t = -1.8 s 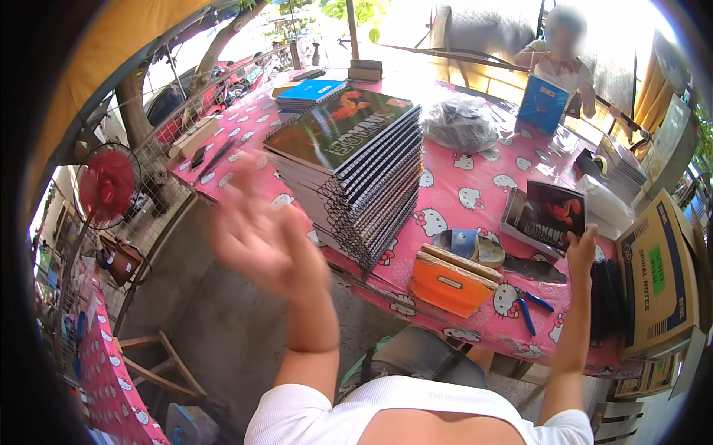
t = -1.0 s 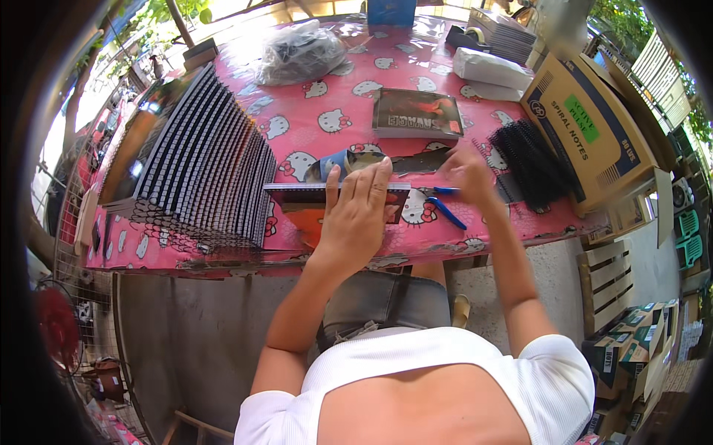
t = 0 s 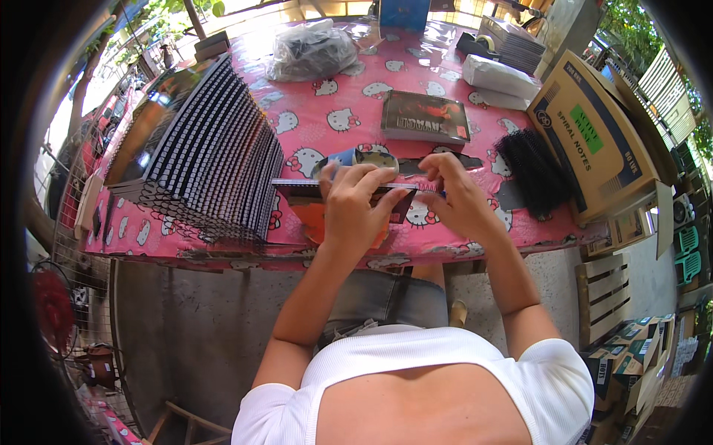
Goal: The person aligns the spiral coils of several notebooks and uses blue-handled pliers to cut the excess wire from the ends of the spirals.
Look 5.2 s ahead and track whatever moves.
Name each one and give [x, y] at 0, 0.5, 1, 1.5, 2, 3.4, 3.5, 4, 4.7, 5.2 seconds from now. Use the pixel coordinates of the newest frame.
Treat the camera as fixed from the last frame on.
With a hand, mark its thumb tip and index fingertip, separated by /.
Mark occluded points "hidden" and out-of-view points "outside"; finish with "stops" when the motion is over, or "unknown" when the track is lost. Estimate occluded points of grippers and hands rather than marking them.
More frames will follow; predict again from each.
black notebook with red cover art: [321, 198] [307, 205] [312, 199] [367, 200] [365, 196] [326, 204] [334, 186] [334, 192] [270, 22] [152, 125]
blue slipper: [356, 161] [356, 161] [459, 131] [464, 148] [372, 152] [360, 170] stops
blue-handled pliers: [443, 206] [443, 206] [443, 206] [443, 206] [443, 206] [443, 206] [448, 202] [409, 261] [446, 210] [446, 210]
black spiral coil: [446, 192] [425, 202] [427, 203] [409, 189] [380, 184] [378, 195] [384, 184] [383, 194] outside [196, 115]
left hand: [402, 189]/[394, 176] [388, 206]/[378, 193] [395, 202]/[376, 188] [391, 199]/[374, 170] [344, 188]/[317, 171] [381, 235]/[376, 225] [381, 234]/[370, 223] [370, 235]/[370, 229] [83, 263]/[72, 235] [97, 152]/[112, 166]
right hand: [418, 199]/[418, 188] [414, 199]/[411, 191] [408, 164]/[407, 136] [434, 175]/[430, 150] [394, 163]/[375, 142] [447, 210]/[465, 186] [445, 210]/[456, 189] [417, 260]/[407, 245] outside [215, 56]/[229, 36]

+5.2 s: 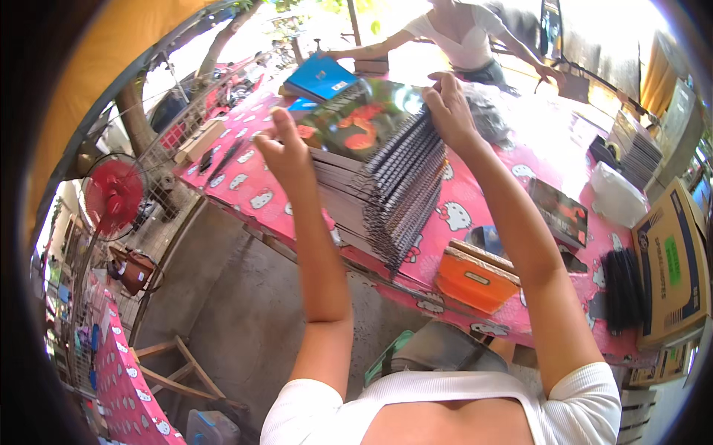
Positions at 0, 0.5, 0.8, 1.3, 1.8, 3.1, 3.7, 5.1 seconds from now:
black notebook with red cover art: [351, 120] [326, 114] stops
black notebook with red cover art: [558, 210] [555, 211] [541, 227] [475, 258] [470, 256] [466, 254] [456, 259] [491, 262]
blue slipper: [483, 240] [483, 240] [483, 240] [483, 240] [483, 240] [483, 240] [483, 240] [529, 237]
black spiral coil: [399, 136] [380, 123] stops
black spiral coil: hidden hidden hidden hidden [600, 262] [540, 278] [529, 285] [506, 252]
left hand: [276, 108]/[279, 129] [505, 255]/[496, 207] [497, 222]/[492, 203] [519, 278]/[532, 245] [530, 270]/[531, 262] [531, 275]/[525, 262] [517, 282]/[514, 270] [482, 249]/[458, 218]
right hand: [421, 90]/[430, 75] [580, 230]/[596, 226] [557, 265]/[569, 249] [549, 280]/[550, 273] [607, 259]/[615, 258] [541, 281]/[542, 276] [545, 269]/[541, 258] [523, 252]/[517, 222]

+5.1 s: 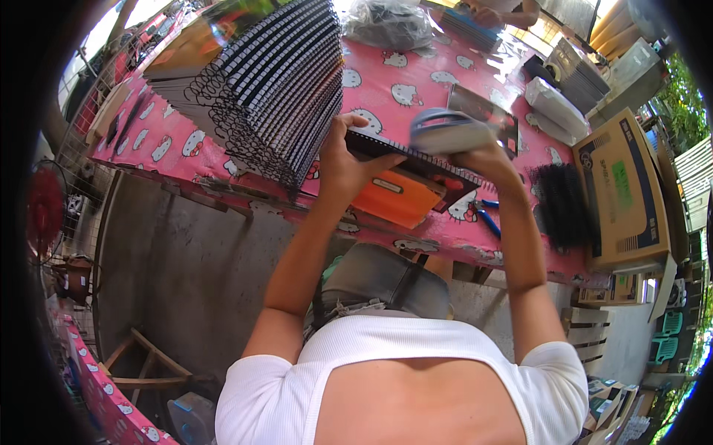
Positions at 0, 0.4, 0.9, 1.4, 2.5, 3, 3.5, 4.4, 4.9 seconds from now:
black notebook with red cover art: [410, 169] [418, 172] [424, 170] [397, 159] [229, 18] [213, 29] stops
black notebook with red cover art: [488, 111] [488, 111] [488, 111] [488, 111] [488, 111] [505, 111] [420, 158] [418, 160] [417, 163]
blue slipper: [452, 133] [452, 119] [441, 145] [467, 150] stops
black spiral coil: [429, 159] [425, 158] [441, 160] [443, 179] [268, 23] [260, 20] stops
black spiral coil: hidden hidden hidden hidden hidden hidden hidden [532, 182] [485, 198]
left hand: [396, 153]/[363, 120] [385, 146]/[357, 118] [377, 129]/[372, 119] [435, 218]/[436, 207] [156, 47]/[148, 54] unknown
right hand: [448, 157]/[439, 123] [443, 147]/[432, 114] [455, 164]/[463, 137] [477, 226]/[486, 207] [512, 132]/[522, 133] [516, 133]/[532, 131] [438, 208]/[444, 185] [501, 188]/[504, 165] [478, 189]/[478, 180]

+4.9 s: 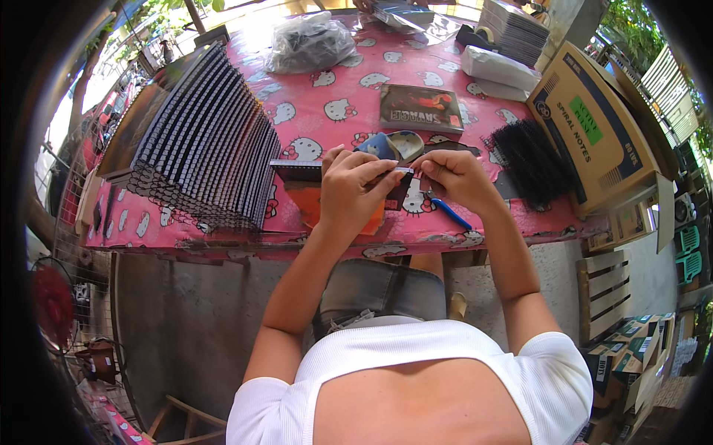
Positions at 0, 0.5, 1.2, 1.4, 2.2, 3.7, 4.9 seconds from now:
black notebook with red cover art: [321, 182] [316, 183] [362, 184] [367, 183] [357, 179] [326, 179] [165, 106]
blue slipper: [390, 147] [390, 147] [424, 152] [422, 144] [380, 119] [358, 151] [358, 151]
blue-handled pliers: [443, 207] [443, 207] [443, 207] [443, 207] [443, 207] [398, 246] hidden
black spiral coil: [427, 187] [424, 176] [428, 183] [411, 176] [369, 167] [375, 181] [197, 109]
left hand: [398, 177]/[389, 163] [388, 181]/[379, 167] [394, 188]/[370, 173] [394, 182]/[371, 165] [319, 175]/[296, 159] [368, 228]/[359, 217] [83, 156]/[111, 146]
right hand: [417, 181]/[414, 172] [408, 172]/[413, 162] [425, 167]/[420, 152] [426, 163]/[415, 140] [372, 155]/[349, 132] [398, 253]/[396, 229] [201, 47]/[212, 38]

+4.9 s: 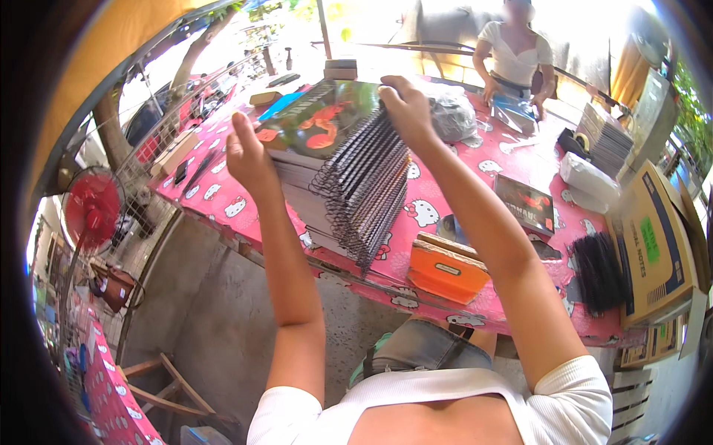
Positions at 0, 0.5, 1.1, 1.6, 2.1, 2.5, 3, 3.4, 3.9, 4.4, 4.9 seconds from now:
black notebook with red cover art: [323, 120] [298, 112] stops
black notebook with red cover art: [526, 204] [526, 204] [547, 207] [548, 207] [556, 211] [559, 211] [581, 213] [481, 234] [463, 250] stops
black spiral coil: [354, 139] [351, 120] stops
right hand: [379, 87]/[384, 81] [531, 186]/[540, 186] [532, 217]/[543, 220] [532, 217]/[543, 215] [531, 214]/[543, 216] [532, 215]/[544, 217] [545, 223]/[562, 209] [498, 270]/[503, 253] [507, 271]/[509, 259] [522, 265]/[523, 250] [511, 268]/[511, 259]

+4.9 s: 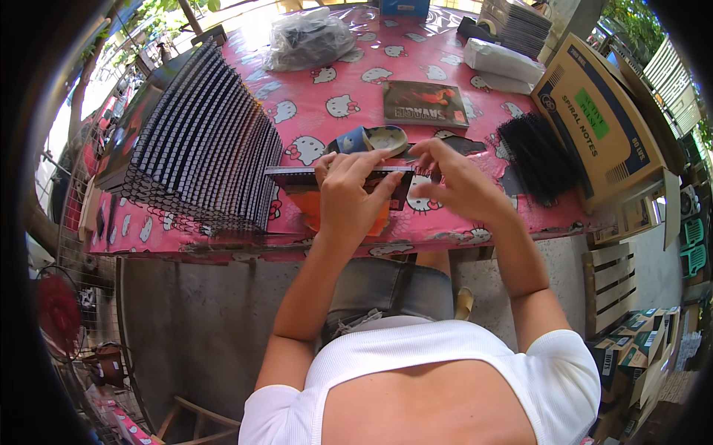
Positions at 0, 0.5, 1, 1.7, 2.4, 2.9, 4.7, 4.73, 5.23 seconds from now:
black notebook with red cover art: [316, 186] [312, 186] [364, 189] [356, 184] [355, 180] [354, 179] [177, 88] [140, 85] [147, 117]
blue slipper: [369, 141] [369, 141] [366, 143] [438, 114] [381, 117] [342, 137] [367, 149] stops
blue-handled pliers: [462, 198] [462, 198] [462, 198] [462, 198] [462, 198] [462, 198] [446, 198] [447, 201] [451, 203]
black spiral coil: [423, 172] [418, 174] [432, 182] [424, 176] [374, 165] [359, 161] hidden hidden [176, 99]
left hand: [397, 173]/[389, 160] [392, 184]/[382, 171] [392, 184]/[375, 164] [378, 181]/[353, 157] [332, 176]/[296, 162] [298, 175]/[286, 158] unknown
right hand: [417, 180]/[415, 169] [411, 181]/[414, 163] [383, 157]/[383, 137] [422, 143]/[414, 122] [374, 141]/[353, 121] [376, 146]/[361, 125] [445, 198]/[454, 184] [443, 196]/[452, 181] [445, 110]/[460, 107]

